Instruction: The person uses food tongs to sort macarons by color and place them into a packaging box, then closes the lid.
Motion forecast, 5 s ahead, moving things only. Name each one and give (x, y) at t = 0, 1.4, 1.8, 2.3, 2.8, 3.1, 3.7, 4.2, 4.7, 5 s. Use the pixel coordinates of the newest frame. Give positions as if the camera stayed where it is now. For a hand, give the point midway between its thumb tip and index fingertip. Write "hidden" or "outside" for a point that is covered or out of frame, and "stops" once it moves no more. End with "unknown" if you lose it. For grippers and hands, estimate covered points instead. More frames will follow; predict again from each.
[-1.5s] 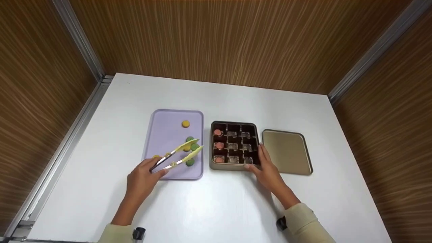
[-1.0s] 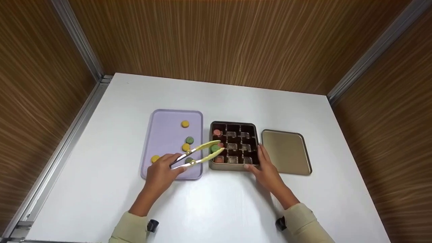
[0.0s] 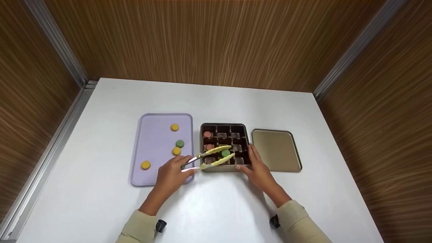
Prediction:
yellow-tipped metal tongs: (204, 160) (193, 158) (182, 162) (171, 168) (161, 177) (160, 178) (160, 179) (160, 178) (160, 177) (162, 174)
left hand: (198, 163) (186, 162) (176, 167) (163, 175) (154, 182) (153, 183) (153, 183) (153, 182) (153, 181) (154, 178)

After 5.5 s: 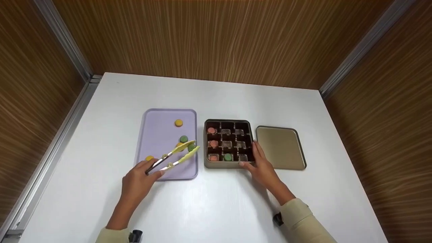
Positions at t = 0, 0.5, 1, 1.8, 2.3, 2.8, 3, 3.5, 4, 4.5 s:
yellow-tipped metal tongs: (171, 159) (184, 152) (198, 147) (212, 144) (210, 142) (198, 142) (189, 142) (175, 145) (168, 143) (167, 148)
green macaron: (192, 147) (204, 142) (218, 139) (230, 139) (229, 141) stops
left hand: (164, 164) (177, 157) (192, 151) (206, 146) (204, 145) (191, 146) (183, 148) (168, 150) (162, 147) (160, 152)

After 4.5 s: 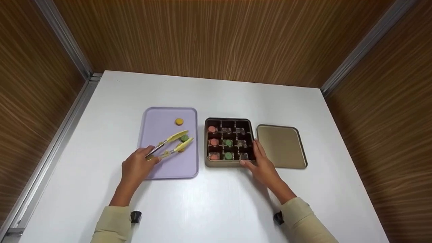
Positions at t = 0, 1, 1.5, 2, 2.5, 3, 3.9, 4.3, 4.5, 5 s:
yellow-tipped metal tongs: (167, 146) (163, 143) (162, 144) (161, 144) (162, 144) (163, 141) (181, 133) (191, 129) (199, 129) (211, 128)
green macaron: (184, 138) (181, 134) (180, 134) (179, 134) (180, 134) (181, 131) (200, 125) (209, 122) (217, 122) (228, 124)
left hand: (161, 151) (157, 146) (156, 147) (155, 148) (156, 148) (157, 145) (174, 136) (185, 133) (192, 132) (205, 130)

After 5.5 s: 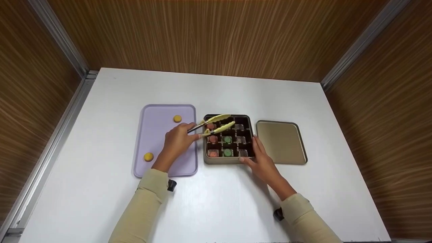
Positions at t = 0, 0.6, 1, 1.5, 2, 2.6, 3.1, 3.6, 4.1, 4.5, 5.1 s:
yellow-tipped metal tongs: (209, 126) (198, 128) (184, 133) (167, 144) (162, 155) (163, 157) (166, 157) (164, 158) stops
left hand: (203, 128) (192, 131) (177, 138) (160, 150) (155, 159) (156, 162) stops

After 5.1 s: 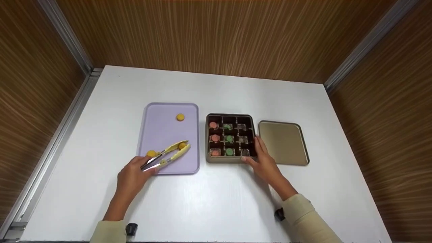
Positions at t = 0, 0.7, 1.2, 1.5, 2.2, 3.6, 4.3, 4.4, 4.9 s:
yellow-tipped metal tongs: (164, 157) (166, 153) (173, 146) (182, 144) (210, 144) (223, 148) (194, 149) (187, 149) (162, 156)
yellow macaron: (182, 145) (185, 141) (193, 135) (202, 135) (230, 138) (246, 152) stops
left hand: (158, 161) (160, 157) (167, 152) (175, 149) (203, 148) (217, 151) (186, 154) (179, 156) (154, 163)

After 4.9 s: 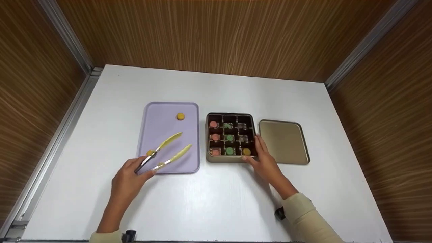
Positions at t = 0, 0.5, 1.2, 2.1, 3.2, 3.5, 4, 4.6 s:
yellow-tipped metal tongs: (162, 155) (141, 163) (135, 168) (135, 168) (148, 158) (150, 155) (158, 148) (186, 137)
yellow macaron: (151, 153) (151, 153) (151, 153) (154, 155) (167, 146) (169, 143) (177, 137) (205, 130)
left hand: (154, 162) (135, 169) (130, 174) (131, 175) (143, 164) (145, 161) (153, 154) (180, 141)

